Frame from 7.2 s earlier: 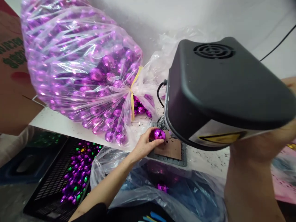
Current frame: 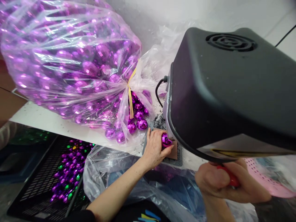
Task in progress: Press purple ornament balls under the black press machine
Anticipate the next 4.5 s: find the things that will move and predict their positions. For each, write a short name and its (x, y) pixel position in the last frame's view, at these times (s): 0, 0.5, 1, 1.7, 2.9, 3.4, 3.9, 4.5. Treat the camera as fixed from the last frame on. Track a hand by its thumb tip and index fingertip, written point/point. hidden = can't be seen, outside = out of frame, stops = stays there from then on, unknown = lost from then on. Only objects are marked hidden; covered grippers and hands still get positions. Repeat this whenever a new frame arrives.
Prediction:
red-handled press lever: (229, 177) hidden hidden outside hidden hidden hidden outside
purple ornament ball: (142, 125) (142, 125) (143, 124) (161, 137) (166, 141) (165, 140) (166, 144) hidden
left hand: (172, 145)/(169, 135) (170, 149)/(168, 137) (140, 128)/(146, 120) (164, 140)/(162, 131) (173, 147)/(170, 137) (172, 146)/(169, 137) (169, 150)/(168, 139) (143, 116)/(140, 111)

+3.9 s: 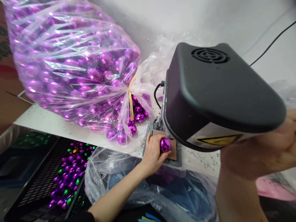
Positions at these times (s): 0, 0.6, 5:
left hand: (169, 151)/(167, 139) (143, 118)/(140, 114) (151, 142)/(149, 129)
right hand: (286, 113)/(243, 114) (277, 109)/(240, 114) (292, 114)/(237, 112)

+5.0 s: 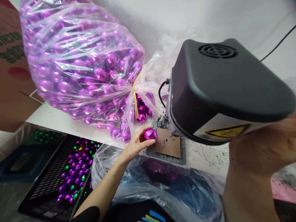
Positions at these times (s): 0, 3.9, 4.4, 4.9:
purple ornament ball: (150, 134) (166, 145) (172, 165) hidden
left hand: (155, 140)/(153, 127) (174, 146)/(171, 134) (169, 149)/(167, 133) unknown

